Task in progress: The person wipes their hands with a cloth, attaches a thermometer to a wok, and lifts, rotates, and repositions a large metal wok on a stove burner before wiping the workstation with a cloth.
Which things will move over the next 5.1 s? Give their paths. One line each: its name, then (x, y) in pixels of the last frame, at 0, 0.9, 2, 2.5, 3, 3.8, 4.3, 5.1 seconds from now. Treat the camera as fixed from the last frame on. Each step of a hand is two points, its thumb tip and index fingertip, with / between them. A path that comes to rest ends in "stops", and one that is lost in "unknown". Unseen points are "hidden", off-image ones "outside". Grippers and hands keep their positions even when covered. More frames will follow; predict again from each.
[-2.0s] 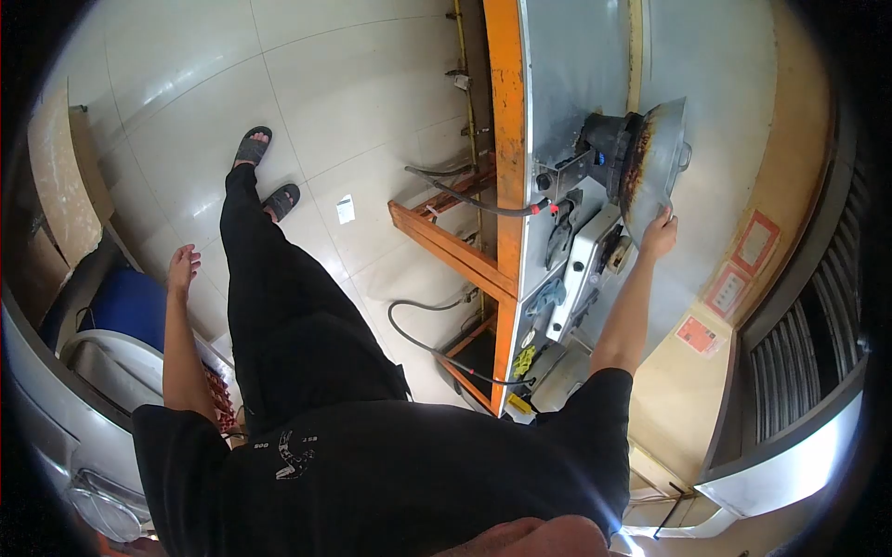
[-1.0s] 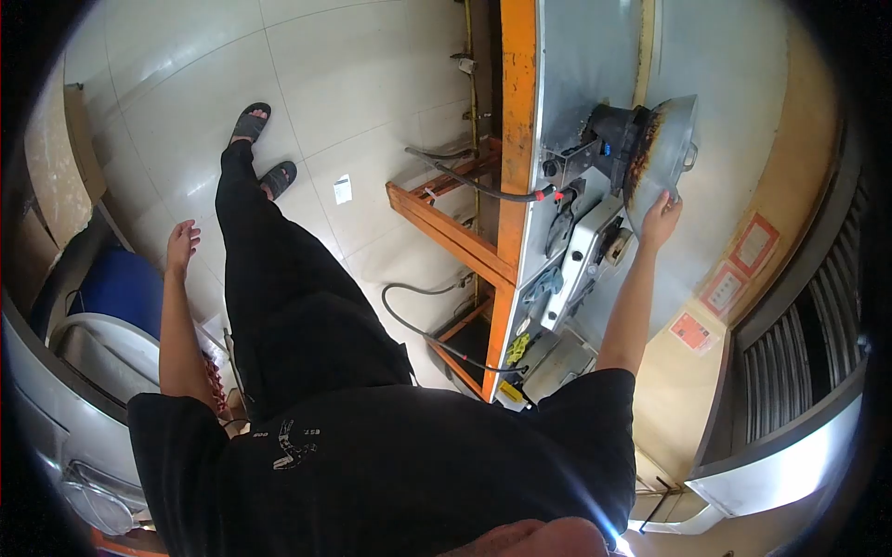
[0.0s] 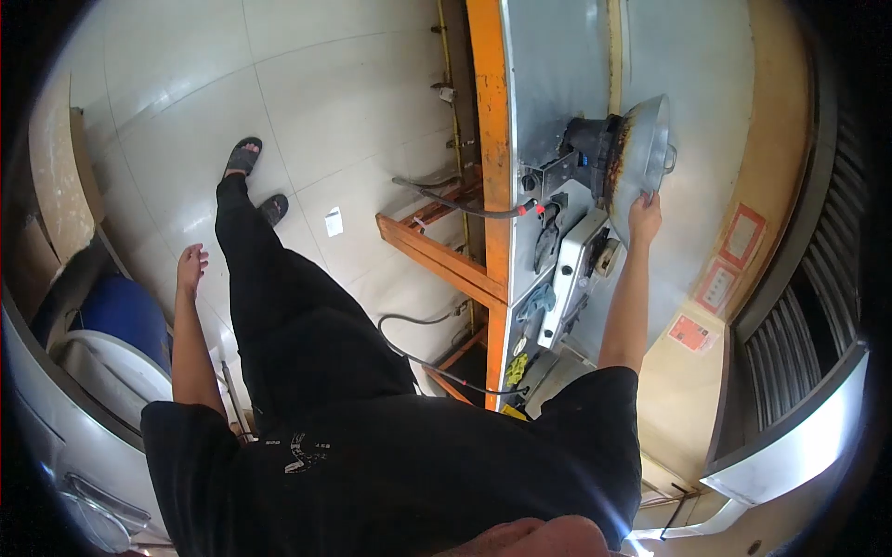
large empty steel wok: (640, 163) (647, 175) (649, 179) (651, 185) (653, 189) (645, 180) (614, 158) (635, 168)
left hand: (197, 248)/(203, 246) (202, 217)/(207, 214) (201, 236)/(204, 232) (377, 144)/(368, 131) (641, 207)/(664, 205) (640, 160)/(655, 164) (641, 89)/(652, 83) (651, 90)/(655, 86)
right hand: (643, 198)/(654, 191) (621, 270)/(638, 266) (657, 224)/(671, 222) (336, 355)/(338, 351) (380, 362)/(378, 354) (416, 344)/(410, 339) (659, 250)/(669, 247) (658, 205)/(658, 217)

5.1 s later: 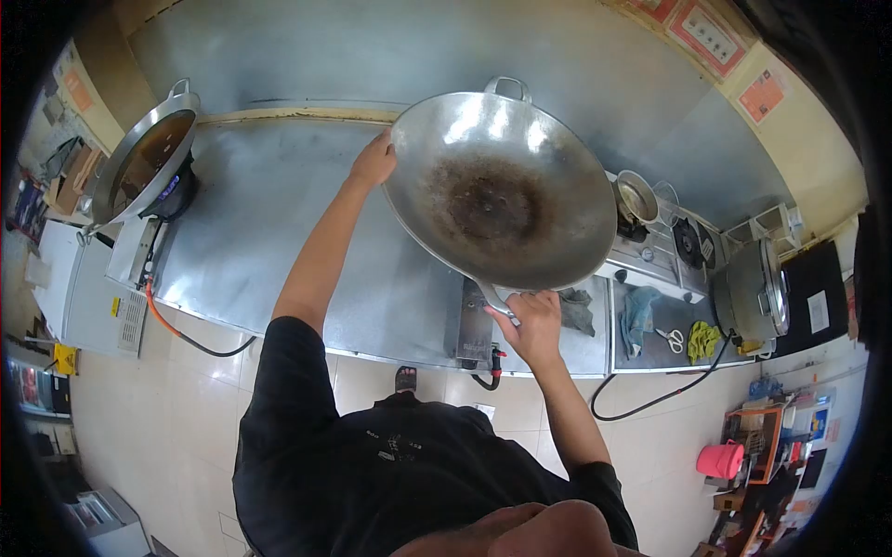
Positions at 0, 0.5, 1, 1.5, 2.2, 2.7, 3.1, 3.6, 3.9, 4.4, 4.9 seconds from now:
large empty steel wok: (499, 191) (498, 189) (496, 188) (499, 202) (527, 131) (468, 197) (475, 201) (499, 196) (493, 191) (492, 192) (474, 194)
left hand: (389, 147)/(386, 130) (387, 136)/(380, 125) (424, 93)/(418, 69) (494, 86)/(490, 72) (387, 10)/(388, 23) (268, 196)/(280, 198) (366, 315)/(380, 321) (473, 302)/(480, 307) (477, 302)/(487, 305) (509, 311)/(509, 314) (502, 308)/(504, 296)
right hand: (493, 312)/(514, 311) (492, 312)/(513, 313) (567, 298)/(585, 293) (580, 300)/(564, 297) (701, 201)/(691, 220) (610, 109)/(610, 122) (546, 74)/(559, 84) (530, 71)/(542, 73) (519, 68)/(527, 69) (496, 70)/(508, 68) (460, 253)/(450, 229)

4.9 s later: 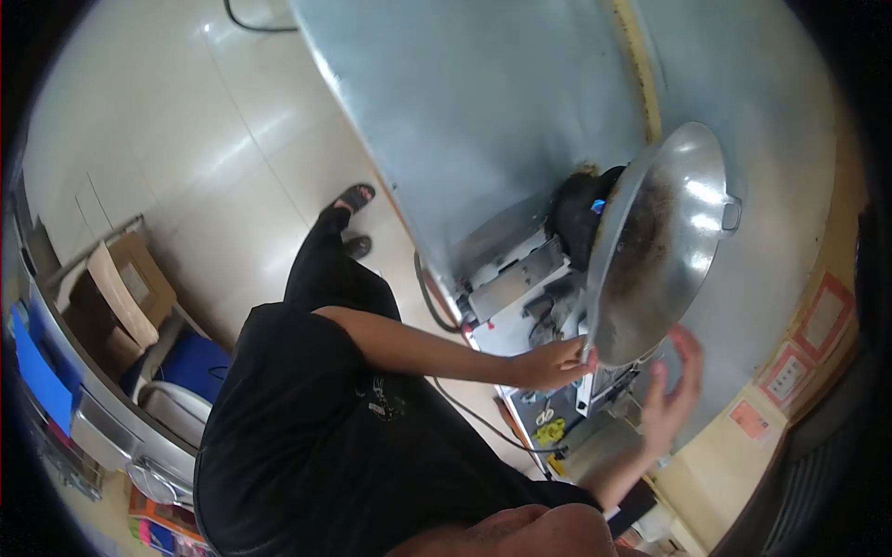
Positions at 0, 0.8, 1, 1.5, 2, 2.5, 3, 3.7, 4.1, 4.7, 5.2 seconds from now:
large empty steel wok: (652, 246) (603, 256) (602, 245) (609, 244) (610, 249) (591, 288) (578, 306) (586, 285) (577, 298) (569, 307) (564, 308)
left hand: (588, 370)/(597, 359) (250, 298)/(260, 293) (208, 316)/(214, 311) (212, 299)/(218, 296) (200, 305)/(205, 304) (216, 315)/(222, 313) (219, 346)/(223, 344) (230, 344)/(234, 343) (223, 342)/(228, 341) stops
right hand: (661, 357)/(678, 333) (586, 338)/(594, 351) (574, 332)/(587, 348) (576, 322)/(592, 336) (581, 323)/(595, 337) (572, 359)/(579, 363) (575, 356)/(585, 355) (580, 346)/(593, 349) (571, 345)/(589, 346) (572, 369)/(587, 362) (577, 369)/(593, 365)

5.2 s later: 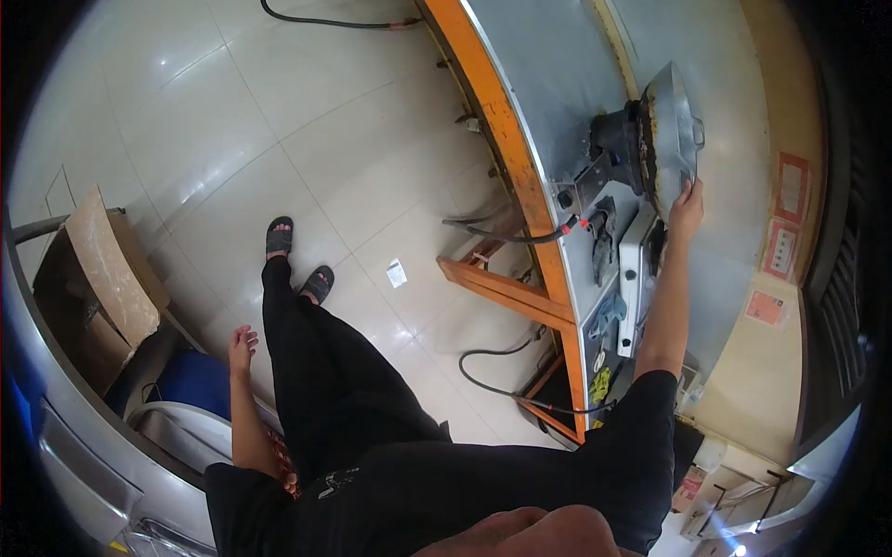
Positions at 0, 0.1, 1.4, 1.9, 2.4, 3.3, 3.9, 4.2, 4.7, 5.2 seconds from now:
large empty steel wok: (668, 141) (669, 141) (670, 149) (669, 147) (668, 147) (669, 142) (672, 155) (672, 155) (672, 155) (681, 165)
left hand: (245, 330)/(250, 327) (250, 329)/(255, 326) (245, 340)/(250, 338) (249, 329)/(254, 328) (260, 308)/(264, 307) (235, 325)/(241, 325) (222, 296)/(228, 297) (209, 226)/(211, 223) (708, 200)/(728, 195) (697, 222)/(691, 207)
right hand: (688, 183)/(694, 180) (688, 182)/(692, 182) (683, 172)/(686, 177) (685, 171)/(688, 177) (665, 165)/(681, 156) (661, 132)/(674, 121) (600, 173)/(606, 149) (421, 380)/(420, 375) (443, 368)/(438, 361) (435, 374)/(429, 369)

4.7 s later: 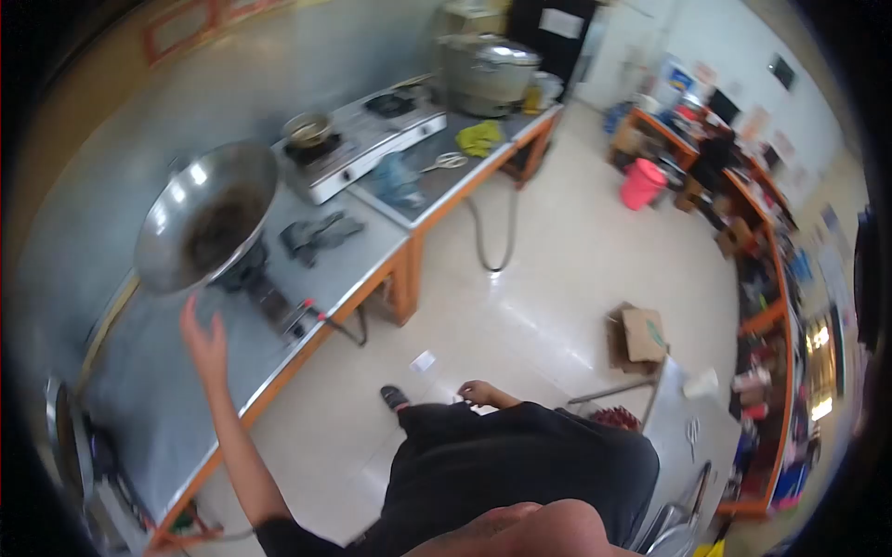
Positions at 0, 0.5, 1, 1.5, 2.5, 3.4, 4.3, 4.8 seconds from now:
left hand: (215, 315)/(195, 295) (239, 260)/(231, 266) (246, 246)/(240, 249) (171, 298)/(155, 296) (167, 294)/(150, 297) (219, 371)/(207, 368) (339, 515)/(338, 515) (394, 495)/(389, 490)
right hand: (462, 394)/(459, 392) (480, 369)/(478, 371) (432, 334)/(429, 335) (354, 256)/(350, 258) (272, 174)/(277, 160) (460, 334)/(461, 331) (482, 436)/(481, 432) (509, 442)/(505, 439)

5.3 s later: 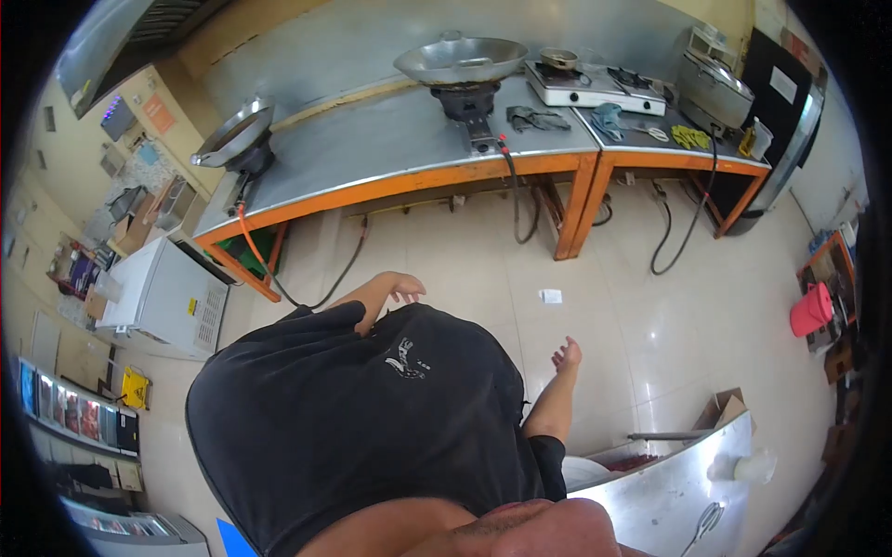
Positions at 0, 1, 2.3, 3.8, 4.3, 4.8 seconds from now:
left hand: (426, 292)/(425, 294) (417, 302)/(416, 303) (397, 183)/(400, 182) (375, 93)/(374, 96) (353, 107)/(359, 108) (321, 124)/(327, 125)
right hand: (570, 338)/(568, 337) (561, 344)/(561, 343) (548, 350)/(546, 353) (517, 82)/(518, 84) (428, 63)/(426, 56) (464, 56)/(476, 48)

